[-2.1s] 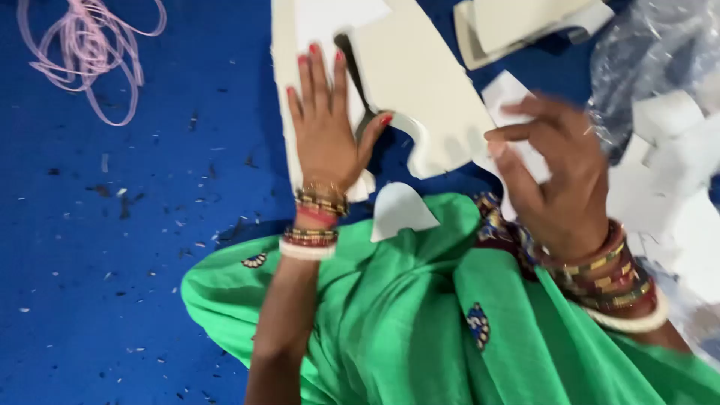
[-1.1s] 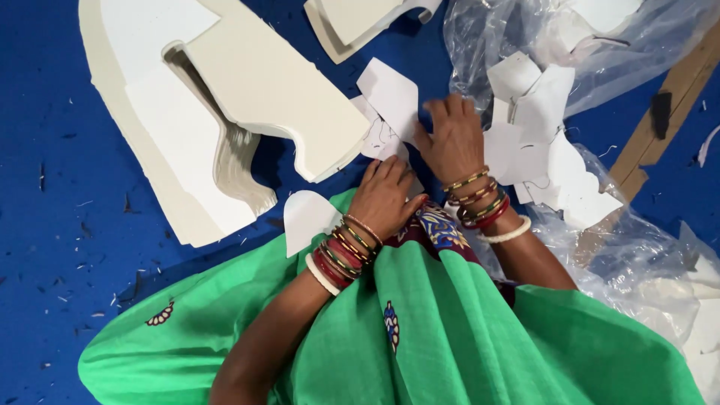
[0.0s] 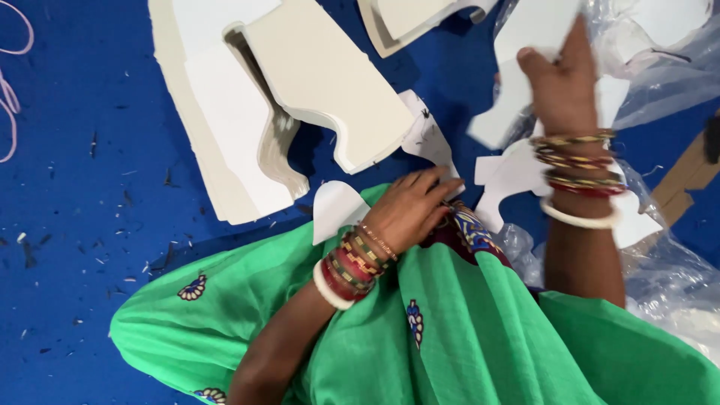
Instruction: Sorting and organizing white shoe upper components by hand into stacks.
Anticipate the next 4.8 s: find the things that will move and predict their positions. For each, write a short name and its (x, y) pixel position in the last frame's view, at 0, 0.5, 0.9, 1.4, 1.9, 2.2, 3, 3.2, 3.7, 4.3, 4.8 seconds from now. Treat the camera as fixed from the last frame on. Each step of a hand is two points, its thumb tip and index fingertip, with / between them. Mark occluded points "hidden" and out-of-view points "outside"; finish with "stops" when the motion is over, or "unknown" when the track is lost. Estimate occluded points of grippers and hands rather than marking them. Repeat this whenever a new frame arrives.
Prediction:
white shoe side panel: (526, 62) (314, 95) (295, 95) (299, 94) (300, 89) (300, 87) (297, 84) (296, 91) (317, 93) (316, 94) (311, 91)
left hand: (441, 211)/(455, 183) (203, 87)/(206, 55) (207, 92)/(211, 55) (217, 93)/(223, 58) (222, 96)/(224, 54) (223, 97)/(223, 54) (226, 101)/(224, 51) (242, 93)/(225, 56) (264, 105)/(236, 62) (264, 104)/(234, 60) (262, 106)/(229, 54)
right hand: (523, 52)/(538, 13) (311, 101)/(311, 92) (303, 96)/(304, 87) (304, 96)/(304, 81) (306, 89)/(306, 73) (305, 90)/(305, 73) (303, 88)/(305, 74) (298, 98)/(298, 42) (355, 159)/(345, 138) (356, 151)/(345, 156) (346, 151)/(347, 125)

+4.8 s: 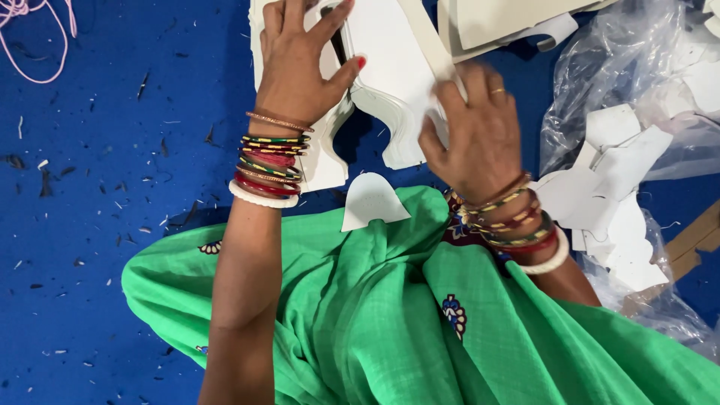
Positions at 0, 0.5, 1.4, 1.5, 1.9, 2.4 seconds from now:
white shoe side panel: (394, 65) (390, 49) (398, 80) stops
cream U-shaped shoe upper: (506, 17) (506, 17) outside outside outside outside
left hand: (358, 64)/(349, 2) (339, 52)/outside (354, 37)/outside (362, 41)/outside (376, 47)/outside (336, 30)/outside
right hand: (429, 131)/(437, 105) (381, 117)/(416, 51) (539, 3)/outside outside outside/(603, 6) outside

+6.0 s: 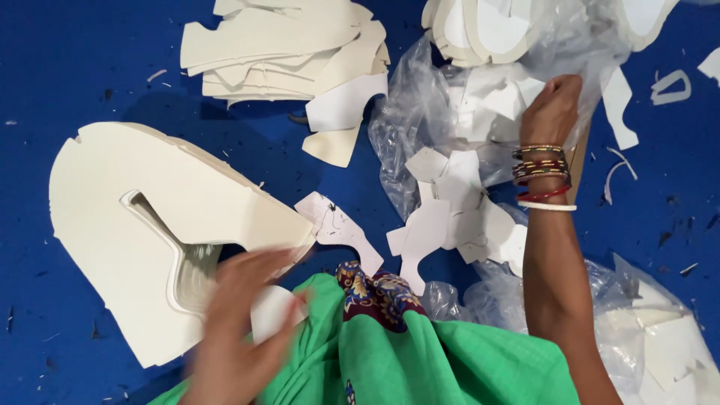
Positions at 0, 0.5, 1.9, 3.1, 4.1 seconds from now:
white rounded toe piece: (518, 98) (471, 118) (45, 221) (49, 202) (50, 196)
left hand: (287, 305)/(278, 264) (469, 133)/(439, 124) (6, 286)/outside (25, 246)/(5, 237) (33, 243)/(16, 228)
right hand: (547, 82)/(553, 82) (513, 104)/(511, 92) (53, 215)/(51, 201) (70, 195)/(50, 187) (77, 196)/(47, 187)

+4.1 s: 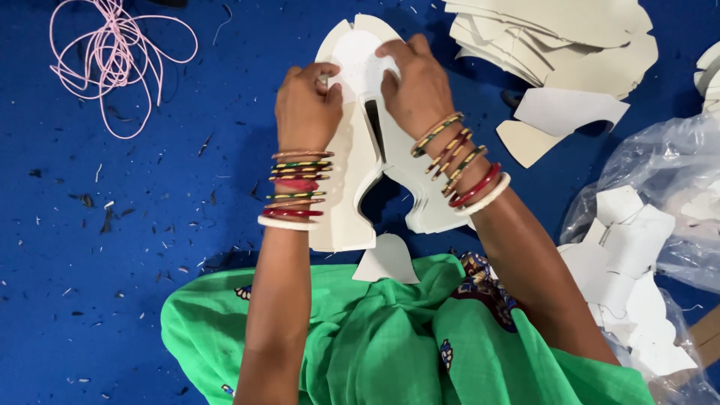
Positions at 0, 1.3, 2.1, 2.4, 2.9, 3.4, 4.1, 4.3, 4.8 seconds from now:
white shoe side panel: (583, 268) (593, 277) (523, 150) (417, 139) (417, 141) (415, 141) (420, 141) (418, 140) (423, 145)
left hand: (337, 88)/(334, 70) (378, 142)/(366, 108) (369, 139)/(377, 110) (370, 124)/(375, 92) (368, 123)/(375, 94) (364, 128)/(378, 92) (389, 133)/(383, 92) (388, 133)/(381, 88) (388, 134)/(386, 98)
right hand: (389, 74)/(381, 54) (541, 272)/(624, 275) (531, 170)/(534, 145) (431, 139)/(431, 126) (431, 140)/(433, 121) (427, 145)/(432, 119) (433, 170)/(457, 125) (440, 177)/(458, 137) (445, 198)/(451, 173)

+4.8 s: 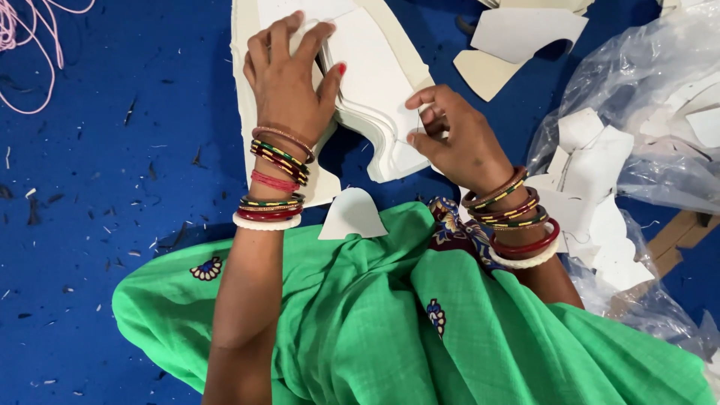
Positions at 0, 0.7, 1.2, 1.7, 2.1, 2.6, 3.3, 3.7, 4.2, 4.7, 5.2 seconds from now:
white shoe side panel: (377, 79) (378, 85) (377, 80) (377, 80) (377, 80) (377, 80) (440, 99) (372, 70) (363, 80) stops
left hand: (337, 71)/(328, 26) (333, 71)/(325, 25) (335, 66)/(325, 25) (337, 73)/(316, 9) (332, 72)/(307, 5) (324, 78)/(296, 1) (318, 77)/(310, 23) (310, 69)/(308, 18) (316, 66)/(299, 8) (339, 85)/(299, 5) (346, 102)/(333, 27)
right hand: (408, 138)/(412, 108) (421, 130)/(421, 123) (552, 158)/(551, 118) (477, 107)/(492, 48) (463, 143)/(455, 95) (430, 104)/(436, 76) (427, 102)/(421, 76) (394, 89)/(398, 68) (392, 97)/(401, 76) stops

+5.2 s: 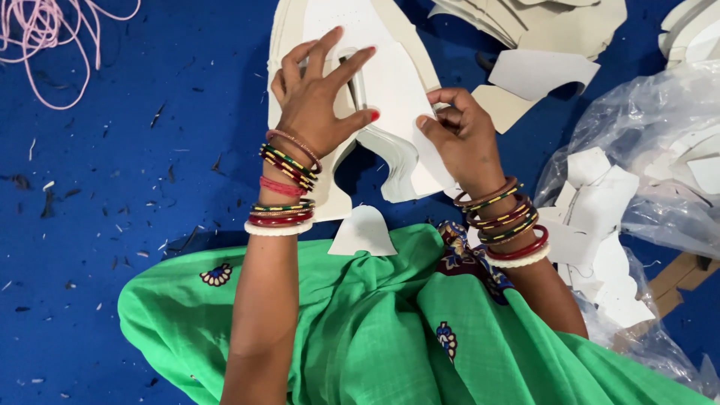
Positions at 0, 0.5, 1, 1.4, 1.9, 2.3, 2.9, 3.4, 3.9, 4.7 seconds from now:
white shoe side panel with dark specks: (475, 207) (475, 207) (475, 207) (475, 207) (475, 207) (475, 207) (475, 207) (475, 207) (508, 159) (317, 119)
left hand: (374, 123)/(372, 54) (374, 121)/(367, 44) (375, 114)/(351, 47) (373, 106)/(369, 59) (368, 102)/(371, 54) (370, 99)/(371, 53) (372, 98)/(377, 51) (366, 84)/(368, 34) (362, 111)/(360, 70) (302, 134)/(278, 72)
right hand: (420, 121)/(427, 101) (423, 114)/(431, 100) (425, 111)/(432, 105) (421, 108)/(429, 104) (437, 168)/(437, 135) (429, 173)/(429, 152) (378, 146)/(408, 78) (501, 136)/(510, 112) (490, 185)/(504, 164) (351, 73)/(343, 25)

